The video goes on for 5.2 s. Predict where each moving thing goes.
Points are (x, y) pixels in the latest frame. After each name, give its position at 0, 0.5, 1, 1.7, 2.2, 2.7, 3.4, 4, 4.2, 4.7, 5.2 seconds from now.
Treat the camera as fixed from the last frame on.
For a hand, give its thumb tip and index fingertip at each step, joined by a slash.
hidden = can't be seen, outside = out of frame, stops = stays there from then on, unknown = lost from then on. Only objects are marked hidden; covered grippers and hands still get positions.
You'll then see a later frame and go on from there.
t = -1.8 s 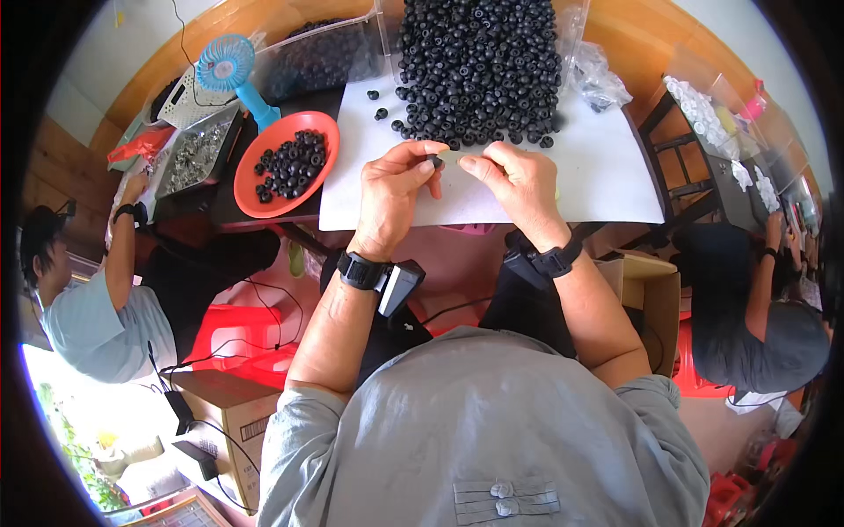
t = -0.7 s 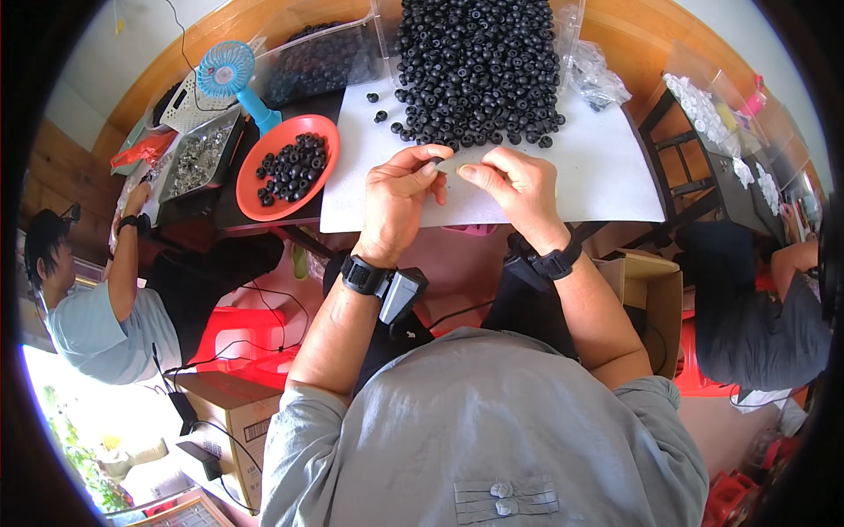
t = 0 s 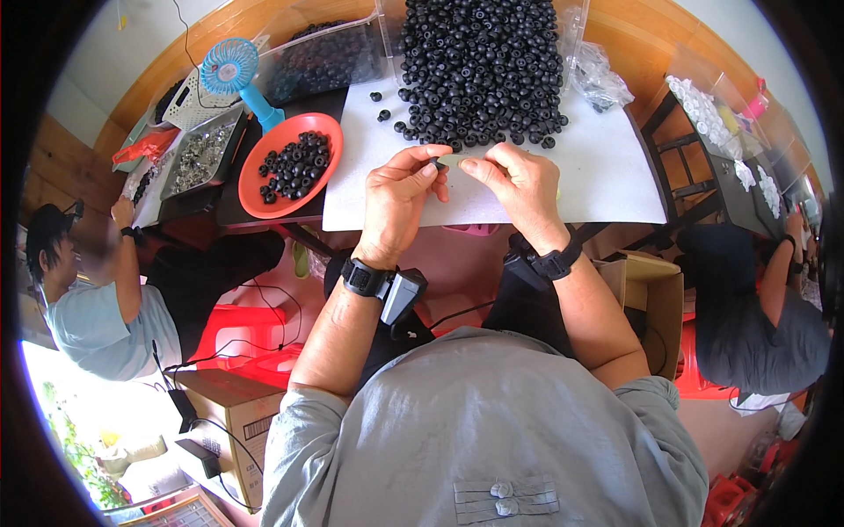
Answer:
small knife with pale green handle: (456, 161) (456, 167) (452, 171) (450, 173) (451, 174) (451, 175) (451, 177) (452, 169) (454, 172) (475, 146) (463, 156)
black plastic bead: (437, 162) (340, 146) hidden hidden hidden hidden hidden hidden hidden hidden hidden
black plastic bead: (384, 115) (384, 115) (390, 117) (398, 119) (391, 154) (393, 160) (387, 149) (386, 153) (397, 158) (430, 154) (438, 164)
black plastic bead: (376, 96) (376, 96) (374, 97) (414, 95) (405, 112) stops
left hand: (432, 166)/(446, 150) (340, 158)/(343, 137) (375, 115)/(377, 84) (403, 134)/(407, 103) (395, 172)/(396, 141) (386, 164)/(388, 150) (394, 152)/(387, 146) (379, 158)/(383, 149) (389, 166)/(391, 160) (424, 153)/(435, 142) (432, 166)/(446, 150)

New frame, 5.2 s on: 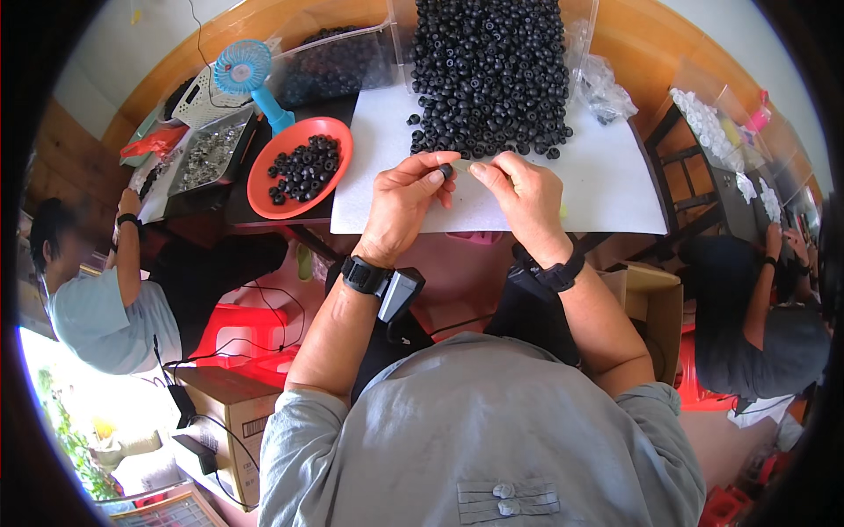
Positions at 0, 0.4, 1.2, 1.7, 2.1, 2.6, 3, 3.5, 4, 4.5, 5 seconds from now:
small knife with pale green handle: (470, 165) (467, 167) (465, 171) (465, 170) (460, 178) (459, 180) (472, 175) (469, 181) (470, 182) (480, 169) (478, 172)
black plastic bead: hidden hidden hidden hidden hidden hidden (425, 155) (415, 177) (410, 168) (456, 177) (455, 179)
left hand: (440, 173)/(454, 158) (443, 178)/(457, 159) (444, 179)/(459, 163) (445, 179)/(459, 162) (436, 182)/(447, 164) (386, 169)/(385, 148) (419, 161)/(426, 147) (411, 170)/(407, 168) (410, 172)/(413, 161) (450, 179)/(464, 165) (451, 183)/(465, 163)
right hand: (475, 166)/(493, 179) (472, 168)/(495, 183) (471, 171)/(496, 187) (471, 171)/(495, 187) (468, 178)/(492, 190) (463, 178)/(488, 189) (477, 174)/(500, 184) (473, 179)/(501, 188) (477, 175)/(501, 184) (484, 170)/(500, 182) (484, 170)/(500, 183)

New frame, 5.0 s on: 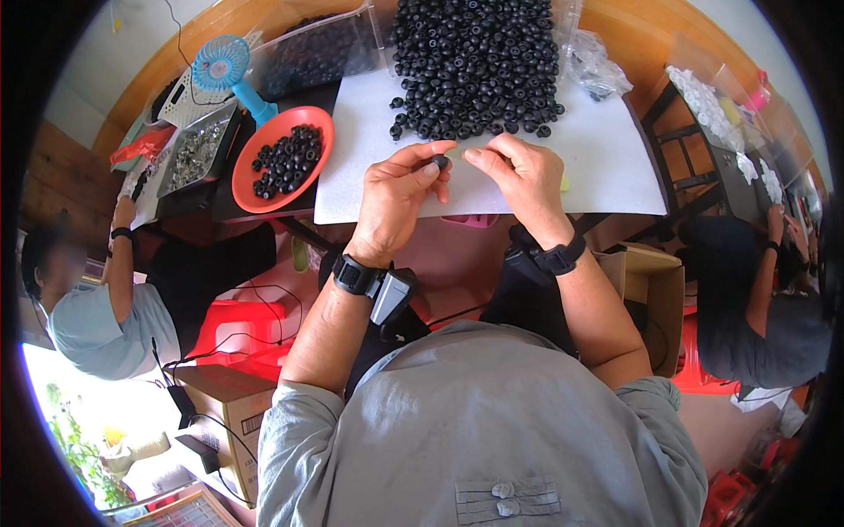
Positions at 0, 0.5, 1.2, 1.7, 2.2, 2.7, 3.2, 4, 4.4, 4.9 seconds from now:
small knife with pale green handle: (464, 153) (465, 152) (464, 153) (464, 154) (463, 157) (456, 174) (465, 151) (451, 159) stops
black plastic bead: (440, 162) (441, 162) (442, 163) (442, 162) (443, 164) (442, 161) (445, 160) (448, 173) (333, 151) hidden
left hand: (436, 166)/(451, 145) (435, 164)/(452, 147) (433, 165)/(451, 147) (432, 165)/(450, 149) (435, 164)/(451, 151) (435, 161)/(450, 149) (440, 162)/(453, 145) (443, 170)/(428, 127) (331, 159)/(325, 129) (401, 137)/(394, 121)
right hand: (469, 151)/(488, 164) (471, 152)/(489, 165) (471, 153)/(489, 166) (472, 153)/(492, 166) (470, 154)/(490, 168) (463, 167)/(489, 175) (454, 159)/(488, 168) (448, 158)/(469, 168) (458, 171)/(480, 168) (449, 175)/(479, 172)

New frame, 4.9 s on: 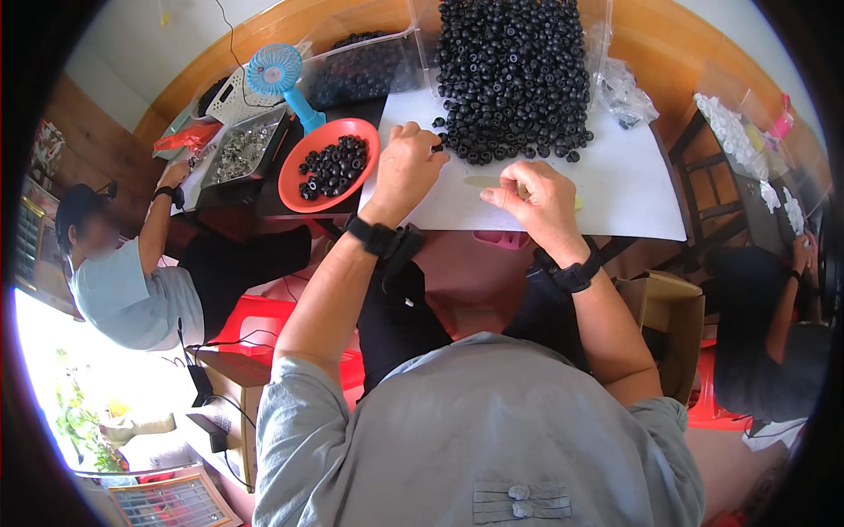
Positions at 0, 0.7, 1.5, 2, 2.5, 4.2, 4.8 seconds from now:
black plastic bead: (438, 148) (430, 168) (463, 178) (467, 177) (461, 176) hidden hidden
black plastic bead: hidden (428, 131) (428, 131) (428, 131) (428, 131) (428, 131) (439, 170)
left hand: (441, 155)/(436, 139) (427, 171)/(430, 164) (458, 181)/(470, 167) (461, 180)/(474, 163) (458, 179)/(471, 165) (412, 137)/(416, 124) (428, 178)/(439, 166)
right hand: (484, 193)/(512, 192) (483, 197)/(511, 195) (492, 173)/(510, 181) (491, 174)/(509, 179) (484, 186)/(505, 189) (479, 193)/(509, 194) (479, 195)/(506, 194)

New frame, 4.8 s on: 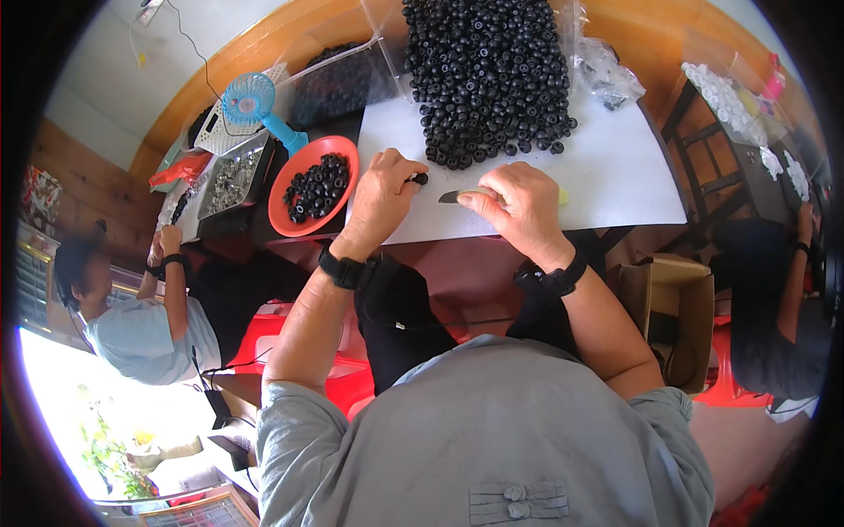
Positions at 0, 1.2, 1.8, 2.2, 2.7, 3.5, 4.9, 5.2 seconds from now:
black plastic bead: (419, 179) (419, 183) (427, 194) (427, 193) (429, 195) stops
left hand: (412, 187)/(422, 173) (418, 192)/(423, 181) (425, 192)/(440, 177) (426, 192)/(441, 174) (432, 195)/(446, 175) (428, 195)/(443, 182) stops

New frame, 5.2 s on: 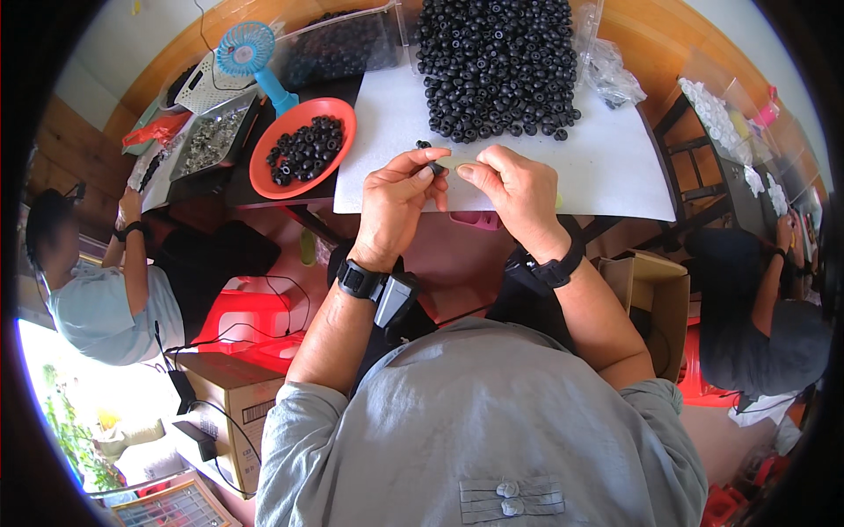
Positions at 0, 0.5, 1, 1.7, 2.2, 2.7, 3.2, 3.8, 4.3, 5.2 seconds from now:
black plastic bead: (437, 167) (434, 166) (291, 141) hidden hidden hidden hidden hidden hidden hidden
black plastic bead: (423, 145) (423, 145) (423, 145) (422, 149) (431, 162) (436, 167) stops
left hand: (428, 167)/(444, 154) (429, 168)/(442, 150) (291, 142)/(294, 127) (415, 156)/(425, 139) (423, 161)/(438, 148) (432, 170)/(447, 152) (434, 172)/(450, 154) (436, 170)/(451, 155) (433, 174)/(445, 153) (435, 175)/(447, 160)

